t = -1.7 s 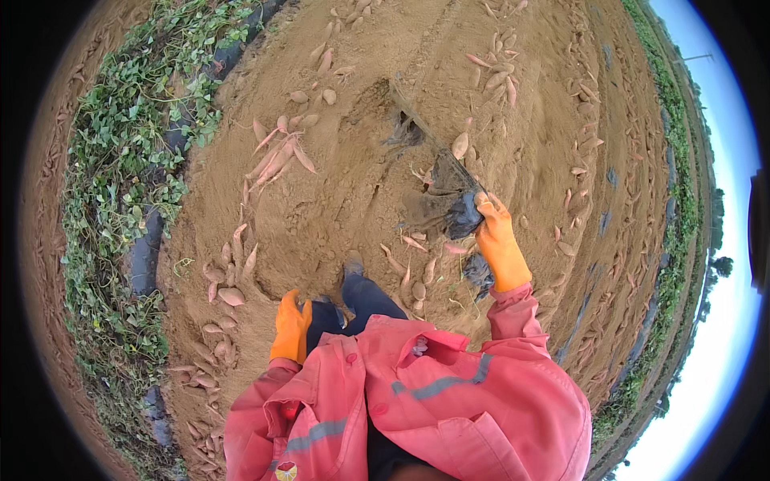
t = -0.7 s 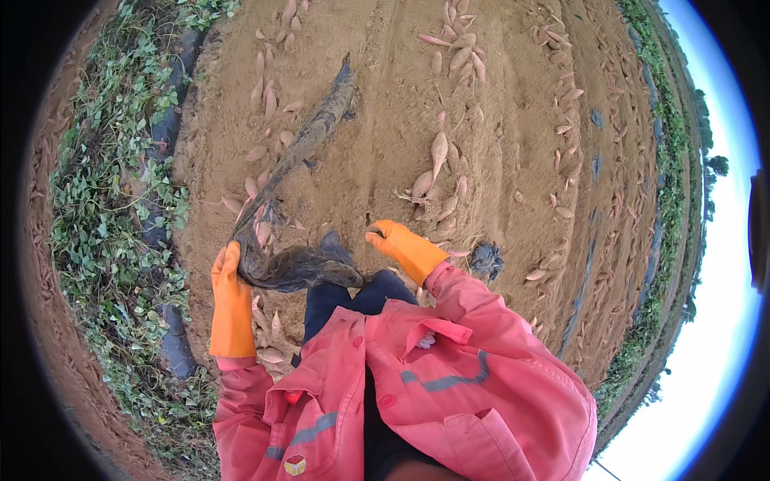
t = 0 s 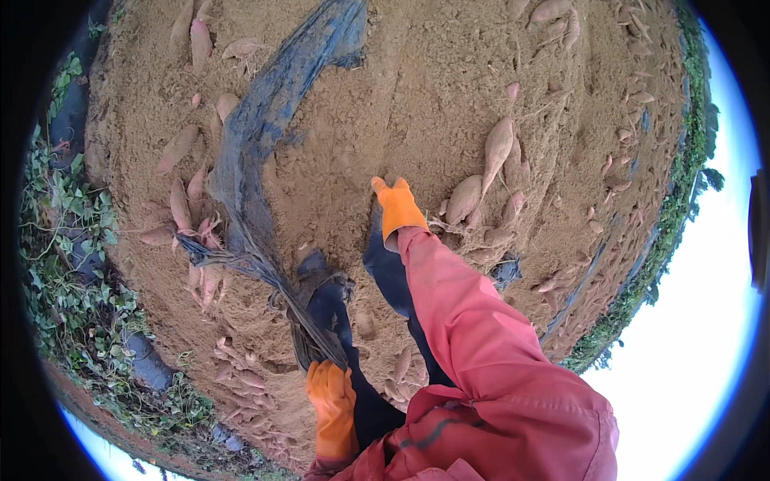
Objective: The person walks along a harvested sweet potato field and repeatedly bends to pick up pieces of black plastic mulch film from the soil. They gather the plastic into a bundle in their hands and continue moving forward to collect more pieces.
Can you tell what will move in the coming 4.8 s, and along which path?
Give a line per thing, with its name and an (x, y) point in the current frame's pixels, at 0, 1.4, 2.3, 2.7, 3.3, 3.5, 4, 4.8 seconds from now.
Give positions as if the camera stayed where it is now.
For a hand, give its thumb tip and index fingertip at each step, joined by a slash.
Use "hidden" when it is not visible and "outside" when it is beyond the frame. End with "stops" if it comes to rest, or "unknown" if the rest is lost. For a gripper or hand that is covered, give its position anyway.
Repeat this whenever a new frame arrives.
black plastic mulch strip: (244, 198) (245, 219) (563, 326) (677, 338) outside hidden hidden hidden
left hand: (346, 368)/(339, 364) (349, 351)/(341, 344) (540, 480)/(547, 479) (569, 467)/(564, 448) unknown
right hand: (375, 181)/(389, 183) (383, 134)/(385, 131) (484, 410)/(477, 393) (556, 461)/(550, 448) (630, 471)/(603, 445) (636, 419)/(517, 359) unknown

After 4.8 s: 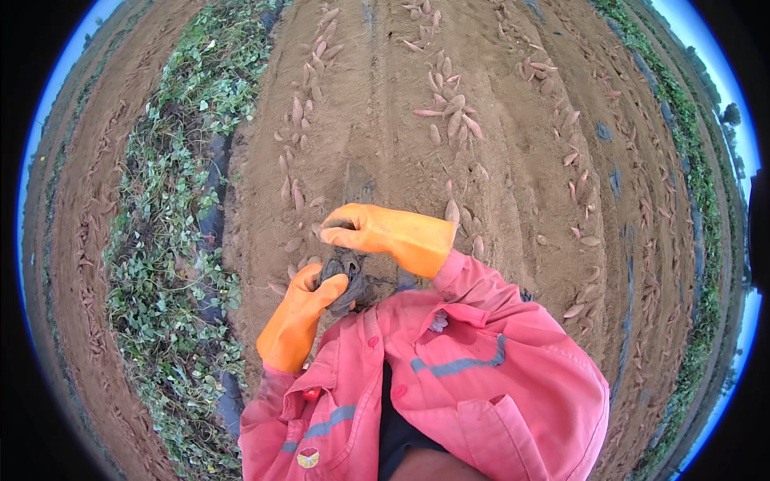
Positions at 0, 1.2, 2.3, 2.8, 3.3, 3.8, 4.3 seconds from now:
black plastic mulch strip: (343, 277) (281, 243) (241, 236) (254, 231) (303, 261) (236, 212) (342, 248)
left hand: (337, 280)/(347, 280) (281, 254)/(280, 244) (235, 220)/(233, 211) (245, 222)/(251, 213) (297, 257)/(308, 250) (229, 200)/(230, 189) (354, 272)/(337, 255)
right hand: (328, 240)/(327, 235) (270, 262)/(261, 256) (316, 262)/(301, 257) (312, 279)/(312, 274) (314, 230)/(302, 219) (323, 272)/(312, 258) (340, 263)/(338, 250)

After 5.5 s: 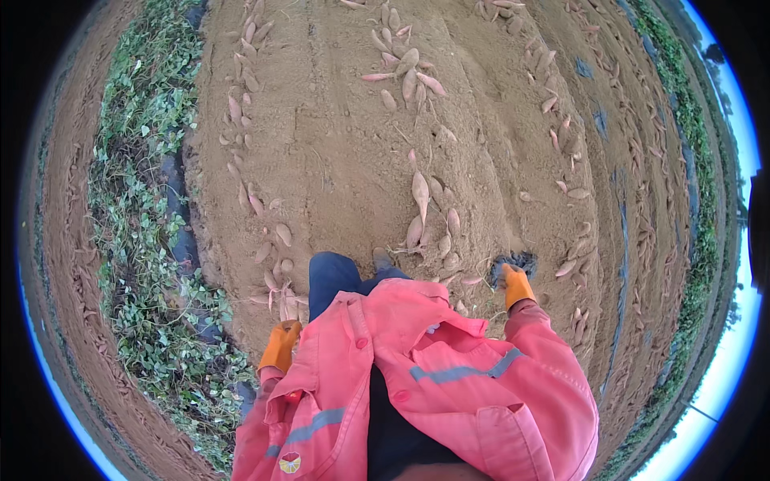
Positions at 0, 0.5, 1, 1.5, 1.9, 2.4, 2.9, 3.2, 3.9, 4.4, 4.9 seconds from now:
long black plastic mulch strip: outside outside outside outside outside outside outside outside outside stops
left hand: (298, 326)/(297, 326) (298, 289)/(296, 287) (251, 164)/(252, 170) (268, 146)/(271, 157) (253, 102)/(249, 113) (248, 63)/(243, 70) (265, 37)/(259, 37) (277, 31)/(270, 30) (279, 33)/(273, 35) stops
right hand: (511, 266)/(510, 269) (425, 201)/(429, 203) (425, 158)/(430, 166) (402, 74)/(408, 85) (366, 22)/(371, 28) (353, 17)/(362, 23) outside/(322, 5) (314, 13)/(325, 15) (306, 4)/(309, 10) (298, 15)/(313, 19) outside

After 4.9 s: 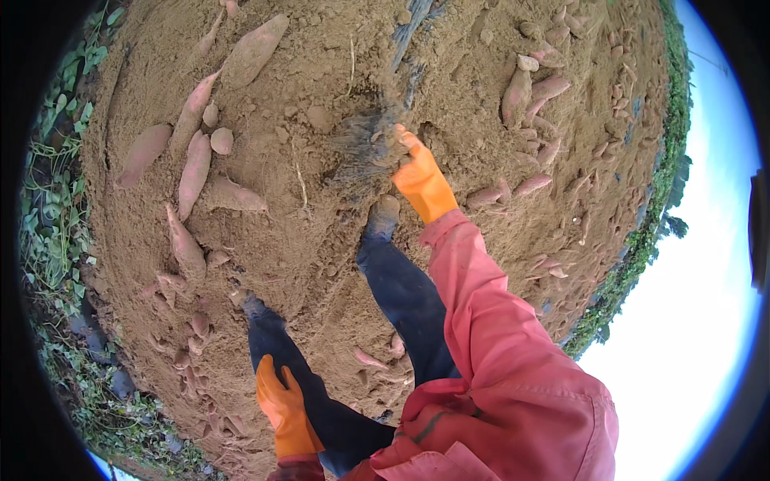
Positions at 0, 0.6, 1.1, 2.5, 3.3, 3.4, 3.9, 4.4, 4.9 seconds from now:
long black plastic mulch strip: (379, 130) (617, 103) hidden hidden hidden hidden hidden hidden hidden
left hand: (284, 370)/(267, 358) (305, 375)/(285, 366) (424, 321)/(390, 290) unknown
right hand: (402, 136)/(392, 124) (578, 161)/(595, 134) (660, 139)/(607, 110) unknown

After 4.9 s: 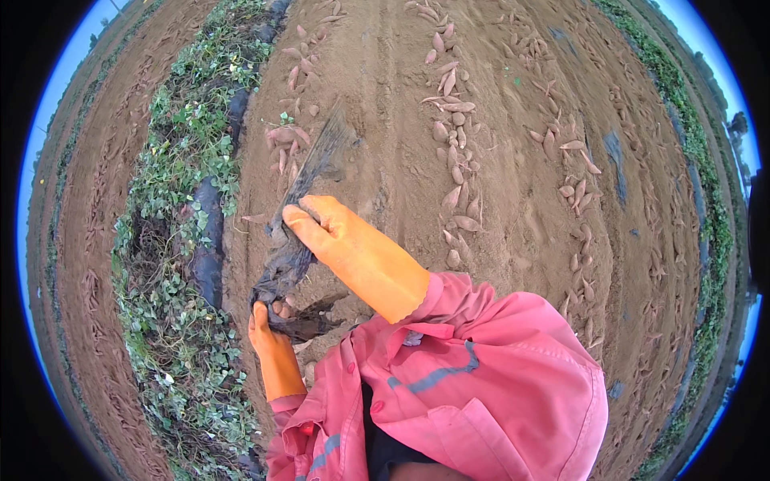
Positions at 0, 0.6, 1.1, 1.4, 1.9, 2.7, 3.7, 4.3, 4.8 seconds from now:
long black plastic mulch strip: (286, 259) (297, 284) (313, 270) (322, 284) (300, 331) (286, 291) (199, 346) (261, 344) (207, 380)
left hand: (259, 305)/(265, 300) (269, 282)/(293, 277) (290, 245)/(295, 248) (310, 267)/(309, 271) (285, 364)/(286, 368) (239, 295)/(265, 274) (113, 330)/(118, 318) (232, 334)/(233, 324) (163, 379)/(160, 361)
right hand: (302, 227)/(313, 239) (292, 288)/(303, 283) (328, 283)/(319, 267) (352, 221)/(338, 229) (317, 155)/(301, 161) (281, 367)/(290, 355) (247, 366)/(242, 357) (248, 316)/(235, 308) (252, 308)/(241, 285)

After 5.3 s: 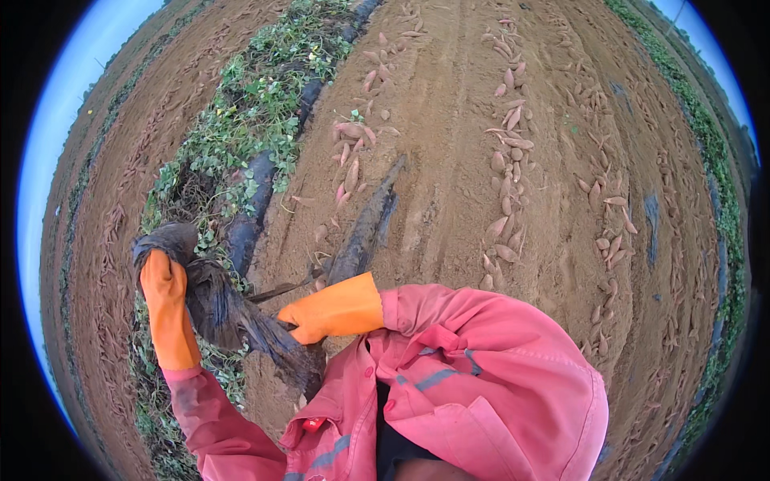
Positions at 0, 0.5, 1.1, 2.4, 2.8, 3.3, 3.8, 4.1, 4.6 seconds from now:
long black plastic mulch strip: (223, 307) (266, 297) (269, 310) (240, 290) (287, 307) (229, 280) (302, 301) (308, 306) (349, 276)
left hand: (170, 254)/(168, 242) (230, 281)/(235, 272) (249, 299)/(251, 300) (192, 251)/(186, 245) (243, 302)/(246, 271) (210, 281)/(196, 264) (301, 325)/(301, 314) (302, 321)/(304, 315) (289, 290)/(292, 290)
right hand: (289, 332)/(282, 330) (243, 248)/(245, 251) (256, 247)/(240, 243) (283, 314)/(280, 318) (261, 251)/(260, 248) (280, 289)/(279, 286) (280, 260)/(271, 280) (296, 267)/(290, 284) (352, 244)/(348, 250)

